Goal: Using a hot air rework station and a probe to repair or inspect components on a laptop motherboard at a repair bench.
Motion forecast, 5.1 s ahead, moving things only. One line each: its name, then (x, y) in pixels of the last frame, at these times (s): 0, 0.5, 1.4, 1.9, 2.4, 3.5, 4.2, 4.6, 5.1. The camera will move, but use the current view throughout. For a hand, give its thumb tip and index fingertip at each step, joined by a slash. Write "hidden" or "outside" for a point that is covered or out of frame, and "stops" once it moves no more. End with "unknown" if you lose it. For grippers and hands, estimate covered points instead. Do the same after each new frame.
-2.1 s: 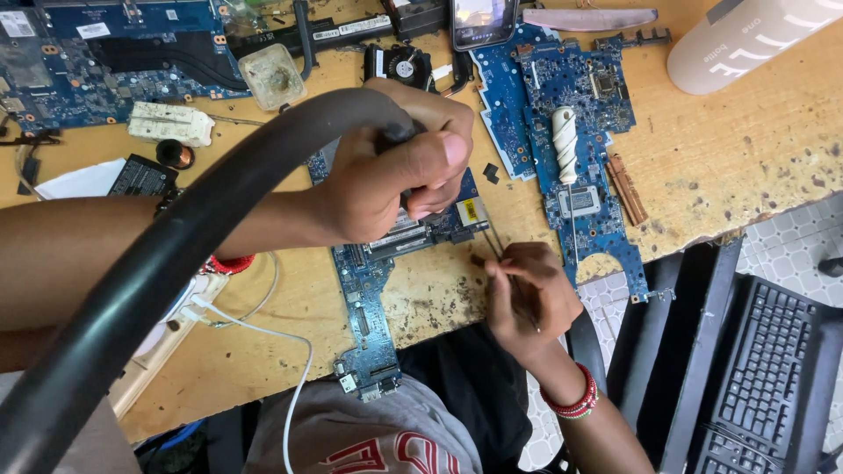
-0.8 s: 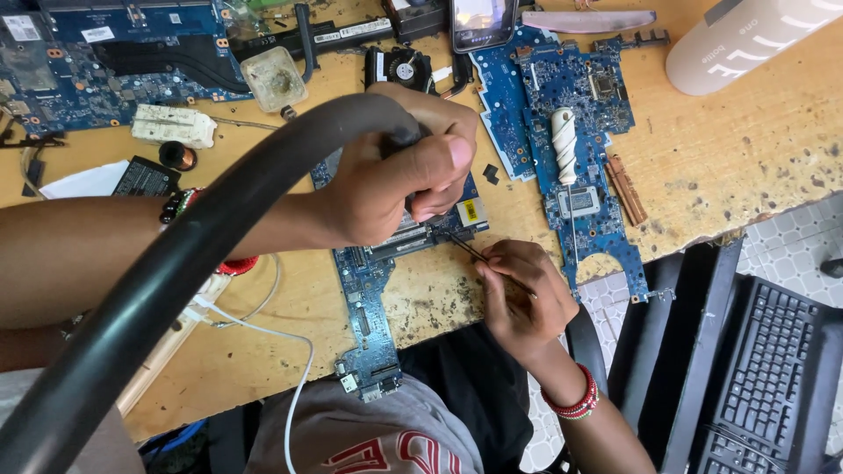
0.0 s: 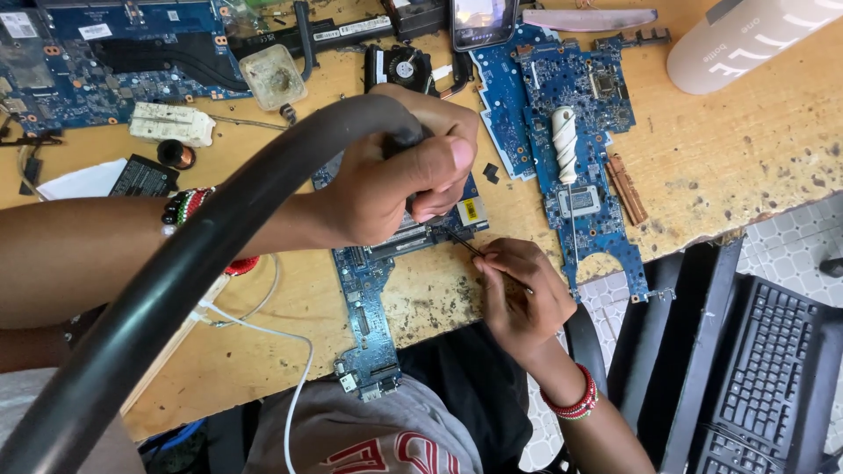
black metal tweezers: (489, 262) (488, 264) (488, 262) (489, 261) (490, 262) (494, 256) (508, 252) (520, 238) (525, 236)
right hand: (477, 258)/(488, 260) (479, 260)/(490, 271) (482, 259)/(492, 271) (485, 256)/(488, 271) (482, 256)/(492, 271) (489, 252)/(494, 266) (507, 248)/(513, 257) (526, 241)/(526, 243) (514, 248)/(517, 234)

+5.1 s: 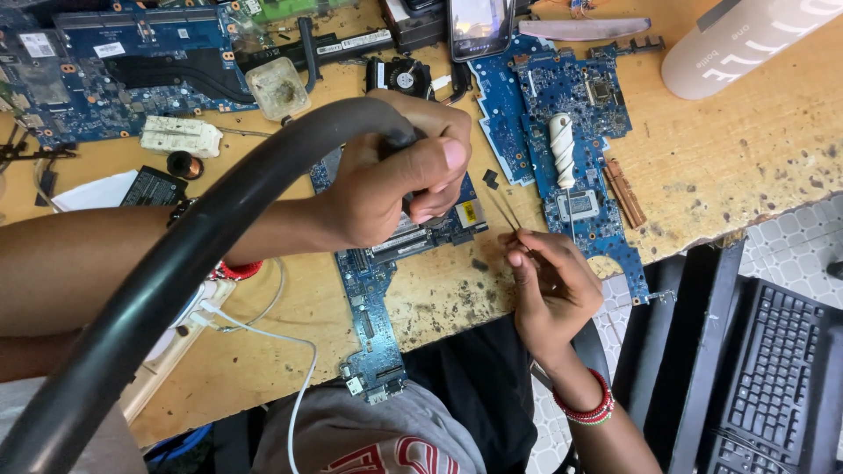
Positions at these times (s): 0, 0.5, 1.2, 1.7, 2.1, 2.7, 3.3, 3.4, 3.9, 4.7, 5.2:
black metal tweezers: (526, 241) (509, 256) (492, 263) stops
right hand: (515, 252)/(518, 239) (502, 261)/(502, 259) (484, 262)/(495, 271) (481, 261)/(491, 270) (486, 255)/(491, 267) stops

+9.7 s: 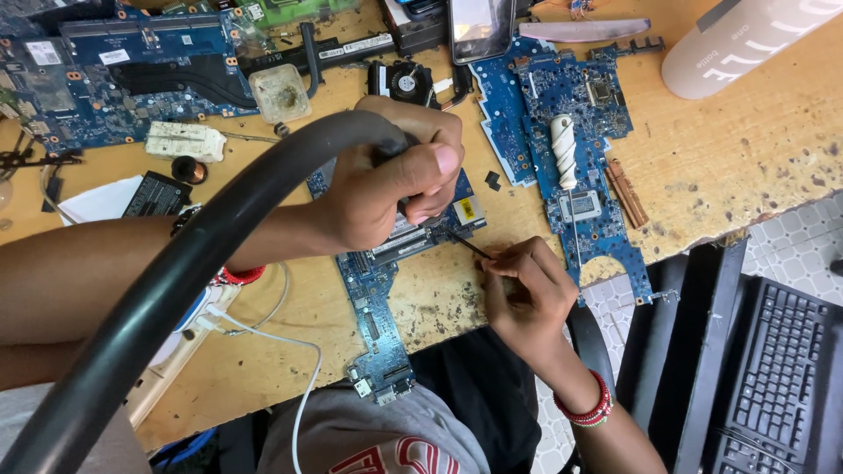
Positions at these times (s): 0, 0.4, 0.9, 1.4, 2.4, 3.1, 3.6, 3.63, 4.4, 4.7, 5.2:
black metal tweezers: (495, 261) (495, 261) (495, 261) (495, 262) (494, 261) (494, 262) (499, 255) (499, 254) (517, 251) (506, 255) (494, 257)
right hand: (489, 259)/(490, 273) (489, 258)/(490, 275) (490, 258)/(490, 273) (489, 258)/(489, 275) (490, 259)/(489, 274) (489, 259)/(488, 274) (487, 255)/(498, 258) (489, 254)/(501, 257) (510, 251)/(511, 253) (499, 259)/(499, 262) (496, 260)/(490, 266)

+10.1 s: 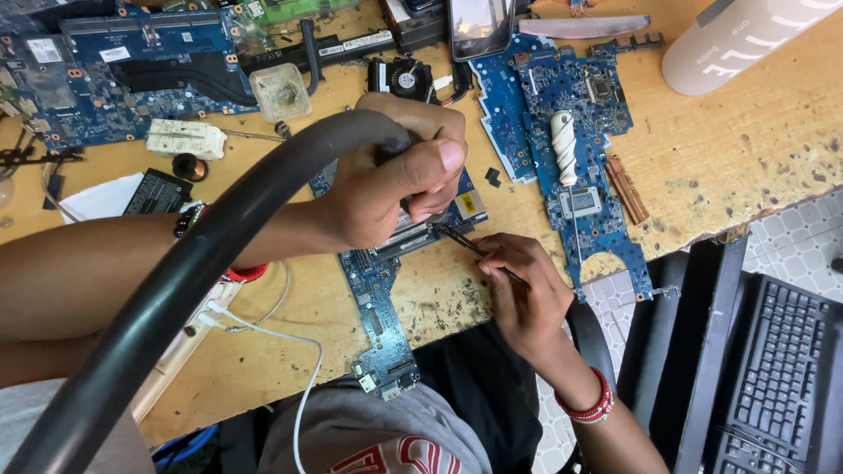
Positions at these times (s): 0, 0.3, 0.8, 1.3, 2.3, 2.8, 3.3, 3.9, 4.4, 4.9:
right hand: (491, 267)/(486, 261) (491, 266)/(486, 261) (488, 268)/(484, 262) (478, 271)/(476, 263) (495, 265)/(494, 262) (497, 262)/(492, 263) (501, 255)/(496, 261) (511, 259)/(495, 263) stops

